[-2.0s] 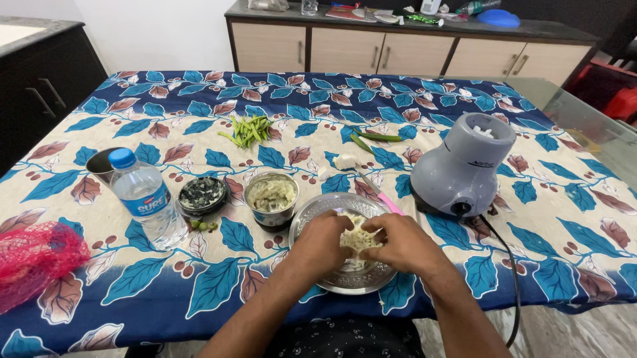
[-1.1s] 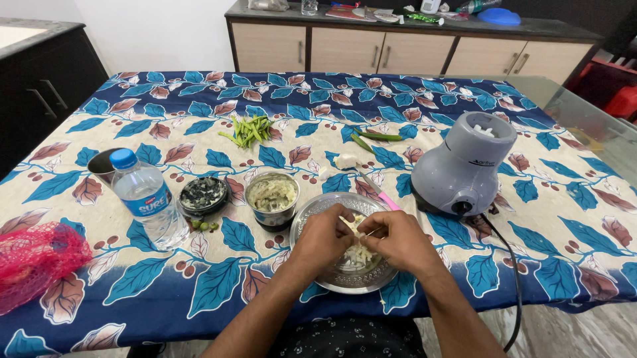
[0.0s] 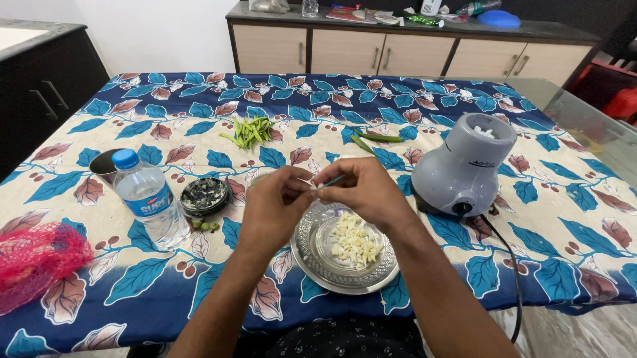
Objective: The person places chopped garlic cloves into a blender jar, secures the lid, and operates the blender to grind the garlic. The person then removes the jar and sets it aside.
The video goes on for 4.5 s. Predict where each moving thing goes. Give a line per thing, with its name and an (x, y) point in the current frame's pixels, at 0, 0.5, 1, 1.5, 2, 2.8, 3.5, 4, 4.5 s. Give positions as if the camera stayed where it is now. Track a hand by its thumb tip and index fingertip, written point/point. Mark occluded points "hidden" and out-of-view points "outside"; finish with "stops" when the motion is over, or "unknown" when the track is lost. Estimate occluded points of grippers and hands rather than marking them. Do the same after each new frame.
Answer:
pinch of chopped garlic: (315, 186) (271, 187) hidden hidden hidden hidden hidden hidden hidden
pinch of chopped garlic: hidden hidden hidden hidden (346, 231) (339, 211) (277, 165) (266, 171) hidden
left hand: (313, 196)/(308, 179) (267, 191)/(257, 175) (290, 194)/(282, 180) (340, 231)/(340, 212) (336, 246)/(336, 229) (333, 213)/(335, 203) (276, 169)/(274, 158) (267, 176)/(263, 160) (326, 196)/(321, 170)
right hand: (321, 196)/(318, 185) (282, 190)/(274, 182) (314, 194)/(311, 186) (358, 226)/(354, 213) (353, 245)/(347, 219) (344, 220)/(343, 215) (284, 168)/(279, 163) (278, 172)/(272, 166) (340, 193)/(340, 185)

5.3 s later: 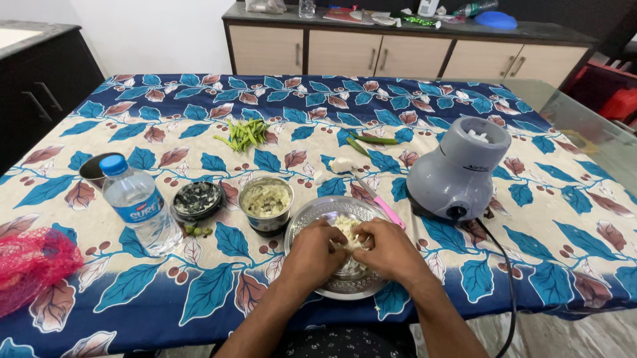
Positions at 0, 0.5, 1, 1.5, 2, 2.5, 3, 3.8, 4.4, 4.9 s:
pinch of chopped garlic: (351, 242) (347, 241) (350, 232) (330, 206) (265, 188) hidden hidden hidden hidden hidden
pinch of chopped garlic: hidden hidden hidden hidden hidden hidden hidden (343, 225) (346, 214) (298, 182)
left hand: (345, 254)/(341, 243) (343, 245)/(341, 237) (346, 235)/(342, 228) (323, 208)/(318, 200) (259, 187)/(254, 179) (281, 197)/(275, 184) (335, 238)/(330, 218) (340, 228)/(337, 221) (341, 217)/(338, 213) (293, 186)/(290, 180)
right hand: (356, 254)/(354, 232) (351, 246)/(348, 236) (353, 238)/(348, 229) (332, 212)/(327, 201) (266, 188)/(260, 181) (316, 188)/(308, 180) (358, 234)/(356, 215) (347, 231)/(343, 221) (348, 222)/(345, 211) (299, 186)/(298, 179)

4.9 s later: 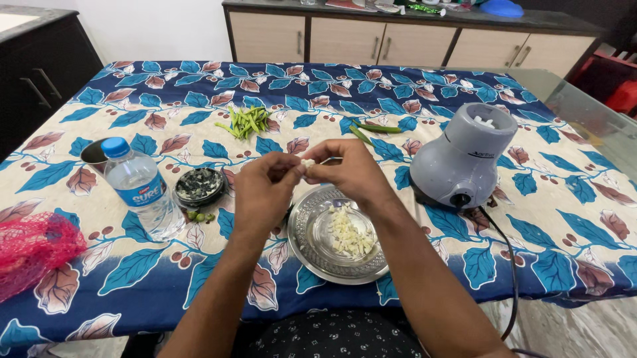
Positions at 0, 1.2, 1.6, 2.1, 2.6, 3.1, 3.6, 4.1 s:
pinch of chopped garlic: hidden hidden (344, 225) (344, 219) (349, 211) (342, 196) (275, 176) hidden
left hand: (301, 170)/(297, 164) (329, 225)/(332, 203) (336, 230)/(339, 214) (340, 222)/(337, 215) (348, 212)/(342, 207) (338, 197)/(335, 191) (271, 174)/(264, 168) (287, 187)/(277, 178)
right hand: (307, 170)/(305, 163) (353, 239)/(351, 205) (351, 241)/(348, 214) (349, 223)/(346, 217) (354, 213)/(351, 207) (347, 197)/(343, 191) (275, 174)/(271, 169) (316, 186)/(310, 177)

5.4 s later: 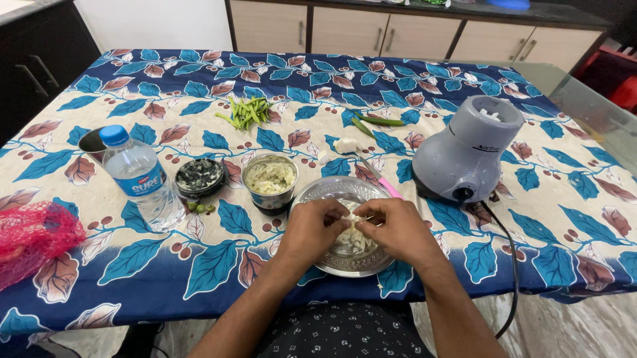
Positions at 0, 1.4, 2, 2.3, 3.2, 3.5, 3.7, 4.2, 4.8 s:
pinch of chopped garlic: (351, 219) (273, 171) hidden hidden hidden hidden hidden hidden hidden
pinch of chopped garlic: hidden hidden hidden hidden (348, 218) (349, 214) (348, 208) (286, 165) (272, 164)
left hand: (348, 223)/(345, 211) (263, 173)/(262, 160) (269, 168)/(263, 143) (330, 204)/(326, 184) (345, 220)/(342, 215) (347, 218)/(344, 212) (346, 213)/(343, 206) (284, 168)/(281, 160) (269, 168)/(253, 165)
right hand: (357, 226)/(357, 214) (283, 169)/(273, 156) (350, 177)/(348, 162) (371, 226)/(368, 207) (351, 222)/(349, 216) (356, 219)/(352, 212) (354, 212)/(350, 204) (295, 164)/(288, 158) (279, 160)/(278, 155)

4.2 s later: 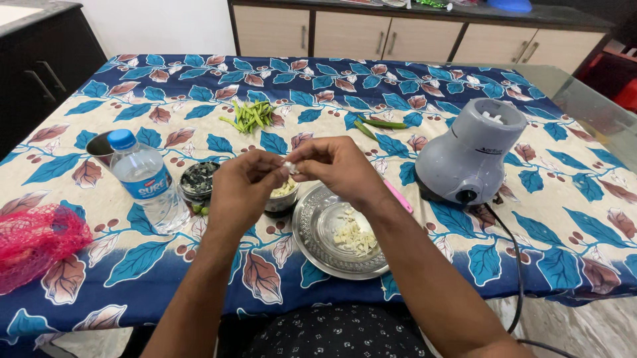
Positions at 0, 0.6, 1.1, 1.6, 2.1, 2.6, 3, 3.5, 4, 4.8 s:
pinch of chopped garlic: (289, 167) (274, 167) hidden hidden hidden hidden hidden hidden hidden hidden
pinch of chopped garlic: hidden hidden hidden hidden hidden (343, 209) (343, 214) (344, 206) (344, 188) (274, 172)
left hand: (286, 170)/(283, 163) (271, 170)/(256, 168) (278, 167)/(268, 147) (339, 218)/(339, 202) (335, 220)/(338, 210) (336, 212)/(336, 209) (336, 217)/(335, 207) (344, 208)/(335, 199) (344, 190)/(334, 186) (269, 172)/(258, 163)
right hand: (298, 166)/(290, 160) (281, 162)/(280, 157) (310, 173)/(298, 164) (364, 211)/(354, 207) (349, 219)/(348, 214) (346, 216)/(344, 210) (350, 210)/(344, 210) (350, 207)/(348, 201) (355, 187)/(351, 182) (281, 172)/(278, 166)

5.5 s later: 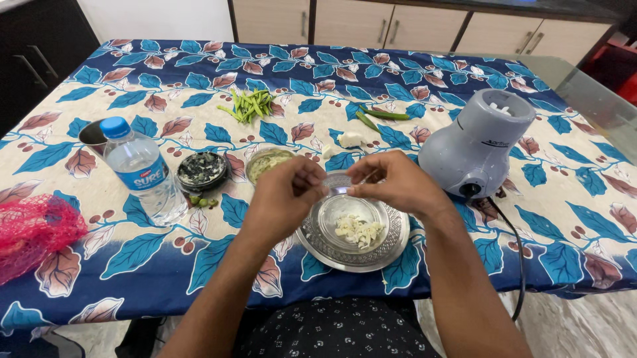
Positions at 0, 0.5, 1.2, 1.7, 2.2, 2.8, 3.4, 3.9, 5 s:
pinch of chopped garlic: hidden (349, 224) (354, 213) (356, 208) (318, 168) (280, 164) hidden hidden hidden
pinch of chopped garlic: hidden hidden hidden hidden hidden hidden hidden (370, 232) (364, 210)
left hand: (327, 193)/(321, 179) (342, 232)/(341, 215) (348, 218)/(344, 207) (352, 210)/(345, 202) (318, 173)/(311, 165) (276, 166)/(270, 155) (343, 209)/(339, 189) (359, 236)/(360, 225) (359, 215)/(358, 205)
right hand: (350, 194)/(348, 179) (357, 232)/(351, 215) (358, 215)/(355, 208) (362, 210)/(356, 201) (326, 170)/(318, 162) (288, 164)/(282, 156) (382, 221)/(374, 202) (383, 237)/(376, 223) (366, 216)/(364, 208)

